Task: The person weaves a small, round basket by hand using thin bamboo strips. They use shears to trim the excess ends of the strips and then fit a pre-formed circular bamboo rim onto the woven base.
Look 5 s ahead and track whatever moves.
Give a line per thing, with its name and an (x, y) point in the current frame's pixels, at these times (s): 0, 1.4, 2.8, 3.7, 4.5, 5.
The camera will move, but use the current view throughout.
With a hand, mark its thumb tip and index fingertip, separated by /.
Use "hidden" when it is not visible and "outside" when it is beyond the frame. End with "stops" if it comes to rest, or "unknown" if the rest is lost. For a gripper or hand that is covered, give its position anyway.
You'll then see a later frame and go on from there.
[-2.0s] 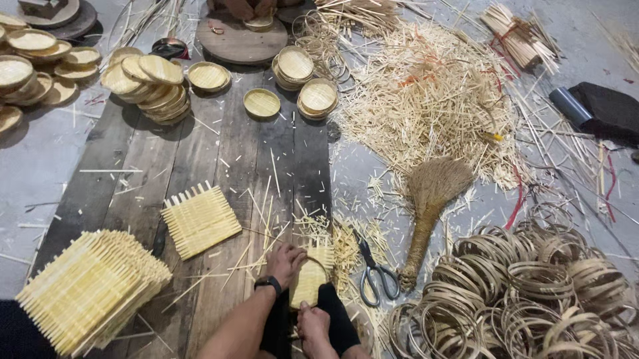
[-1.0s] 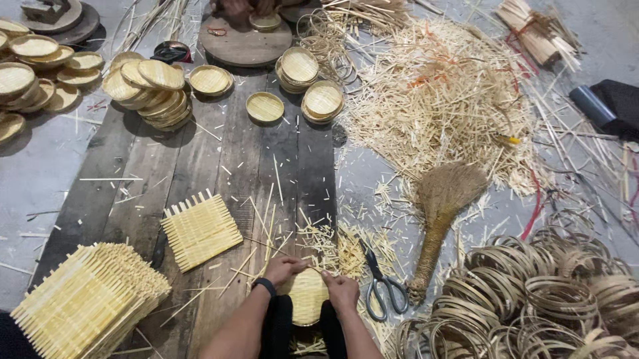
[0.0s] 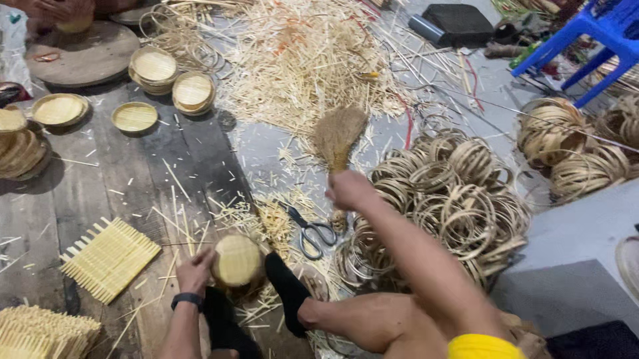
metal shears: (307, 227) (302, 251) (288, 253) stops
round wooden mold with handle: (239, 271) (244, 261) (247, 260) (249, 265) stops
left hand: (218, 250)/(212, 245) (243, 279)/(237, 254) (265, 270)/(257, 257) (256, 280)/(244, 253) (264, 272)/(254, 256) (259, 282)/(261, 266)
right hand: (326, 194)/(333, 190) (301, 264)/(310, 269) (294, 266)/(305, 247) (296, 260)/(307, 249) (301, 255)/(309, 244) (298, 254)/(308, 244)

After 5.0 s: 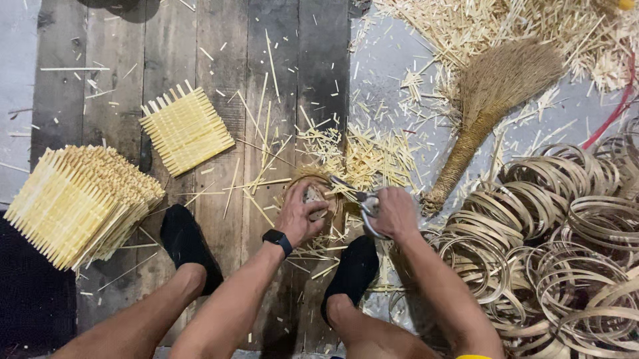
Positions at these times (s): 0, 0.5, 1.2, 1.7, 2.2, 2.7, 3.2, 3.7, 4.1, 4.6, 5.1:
metal shears: (362, 198) (362, 201) (362, 200) (361, 201) (374, 197) (395, 190) stops
round wooden mold with handle: (313, 200) (318, 202) (315, 200) (312, 202) (313, 204) (327, 211) (327, 210) (322, 211) (320, 226) (322, 220) (332, 223)
woven bamboo mat: (313, 198) (317, 199) (315, 200) (312, 202) (313, 204) (324, 211) (325, 211) (320, 212) (319, 219) (317, 220) (306, 217)
bamboo rim ring: (313, 200) (317, 200) (315, 201) (312, 203) (312, 204) (324, 211) (325, 211) (320, 212) (319, 219) (317, 220) (305, 217)
left hand: (318, 221)/(326, 206) (326, 215)/(309, 184) (319, 218)/(319, 191) (328, 217)/(324, 201) (322, 221)/(326, 208) (306, 200)/(301, 196) (307, 199)/(302, 197) (305, 223)/(309, 220) (295, 215)/(298, 209) (299, 216)/(300, 216) (287, 199)/(296, 197)
right hand: (368, 208)/(384, 202) (369, 210)/(384, 196) (377, 206)/(384, 197) (375, 208)/(383, 202) (376, 207)/(393, 212) (342, 200)/(345, 194) (337, 196)/(341, 200) (337, 213)/(337, 218) (335, 209)/(337, 198) (341, 208)/(343, 205) (334, 224)/(333, 227)

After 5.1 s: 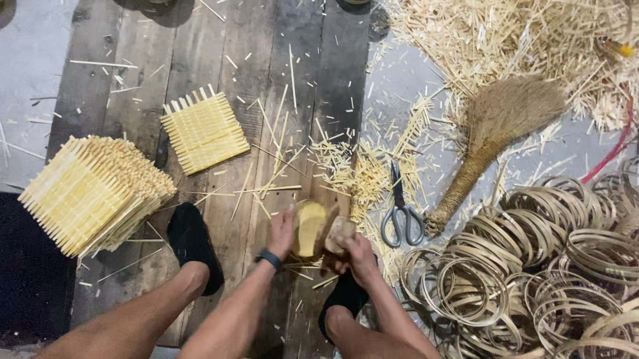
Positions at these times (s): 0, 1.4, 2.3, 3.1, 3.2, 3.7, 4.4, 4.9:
round wooden mold with handle: (336, 236) (308, 202) hidden hidden hidden hidden hidden hidden
woven bamboo mat: (77, 195) (77, 195) (304, 200) (307, 215) (307, 217) stops
bamboo rim ring: hidden hidden hidden hidden hidden outside (417, 204) (363, 294)
left hand: (294, 209)/(301, 208) (225, 165)/(206, 134) (295, 237)/(302, 228) (274, 216)/(266, 207) (272, 214)/(261, 201) (260, 195)/(251, 183) (336, 213)/(352, 207) (330, 223)/(338, 214)
right hand: (338, 237)/(336, 240) (343, 195)/(350, 195) (347, 210)/(342, 213) (374, 232)/(380, 226) (442, 258)/(447, 255) (553, 352)/(563, 358) (431, 282)/(428, 273) (352, 268)/(362, 256)

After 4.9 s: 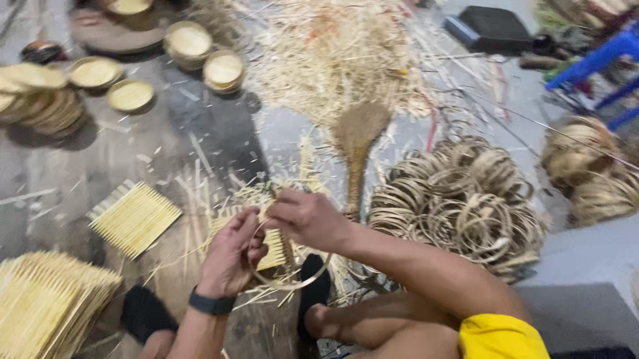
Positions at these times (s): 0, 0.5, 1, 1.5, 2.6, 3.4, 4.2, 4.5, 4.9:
bamboo rim ring: (290, 249) (257, 221) (257, 231) (265, 243) (239, 208) (240, 229) (244, 237) (245, 237) (249, 238)
left hand: (250, 216)/(256, 211) (212, 208)/(221, 199) (230, 197)/(245, 201) (229, 186)/(241, 222) (199, 212)/(211, 219) (205, 213)/(216, 223) (209, 215)/(214, 228) (214, 218)/(218, 233) (216, 219)/(221, 233)
right hand: (269, 227)/(272, 216) (269, 191)/(268, 183) (248, 203)/(248, 194) (241, 215)/(250, 210) (275, 190)/(263, 204) (268, 200)/(267, 219) (268, 202)/(268, 222) (268, 203)/(275, 222) (270, 203)/(279, 221)

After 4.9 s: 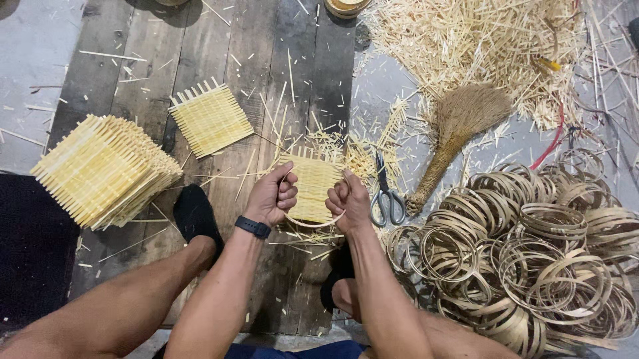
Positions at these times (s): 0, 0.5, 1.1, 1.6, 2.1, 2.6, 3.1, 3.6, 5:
woven bamboo mat: (312, 186) (312, 186) (312, 186) (312, 186) (312, 186) (312, 186) (312, 186) (318, 188) (319, 169)
bamboo rim ring: (313, 196) (314, 212) (307, 191) (308, 198) (304, 195) (306, 196) (307, 197) (310, 199) (312, 169)
left hand: (288, 162)/(287, 179) (300, 175)/(294, 190) (282, 168)/(286, 175) (285, 190)/(282, 187) (278, 192)/(275, 189) (286, 187)/(280, 188) (285, 189)/(280, 189) (315, 177)/(314, 171) (302, 190)/(304, 188)
right hand: (348, 168)/(350, 192) (335, 177)/(345, 192) (335, 193)/(334, 190) (331, 198)/(334, 193) (329, 188)/(332, 187) (329, 189)/(332, 188) (328, 192)/(332, 191) (300, 212)/(300, 227) (418, 181)/(426, 186)

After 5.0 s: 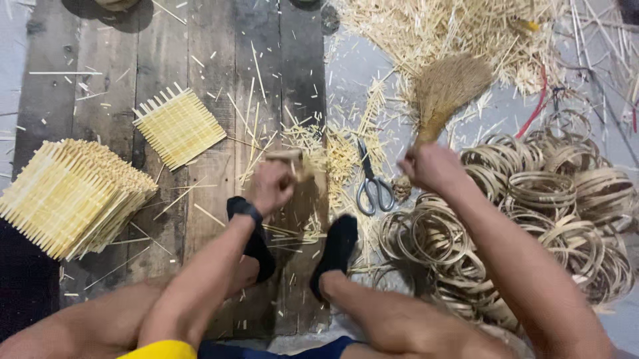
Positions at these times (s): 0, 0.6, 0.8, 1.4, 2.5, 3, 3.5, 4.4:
metal shears: (370, 179) (367, 183) (366, 193) (336, 199) (339, 197) (334, 195) stops
round wooden mold with handle: (295, 170) (280, 186) (293, 184) (295, 189) (296, 195) stops
woven bamboo mat: (296, 165) (281, 182) (294, 181) (295, 185) stops
bamboo rim ring: (293, 164) (279, 186) (292, 185) (293, 190) stops
left hand: (285, 187)/(286, 184) (294, 195)/(281, 168) (299, 200)/(299, 172) (301, 200)/(290, 172) (305, 208)/(281, 160) (307, 203)/(279, 156) (309, 198)/(283, 177) (293, 213)/(295, 176)
right hand: (400, 164)/(409, 168) (363, 205)/(370, 201) (360, 212)/(362, 205) (339, 213)/(354, 205) (350, 203)/(357, 195) (346, 204)/(352, 193) (347, 203)/(354, 198) (349, 201)/(356, 192)

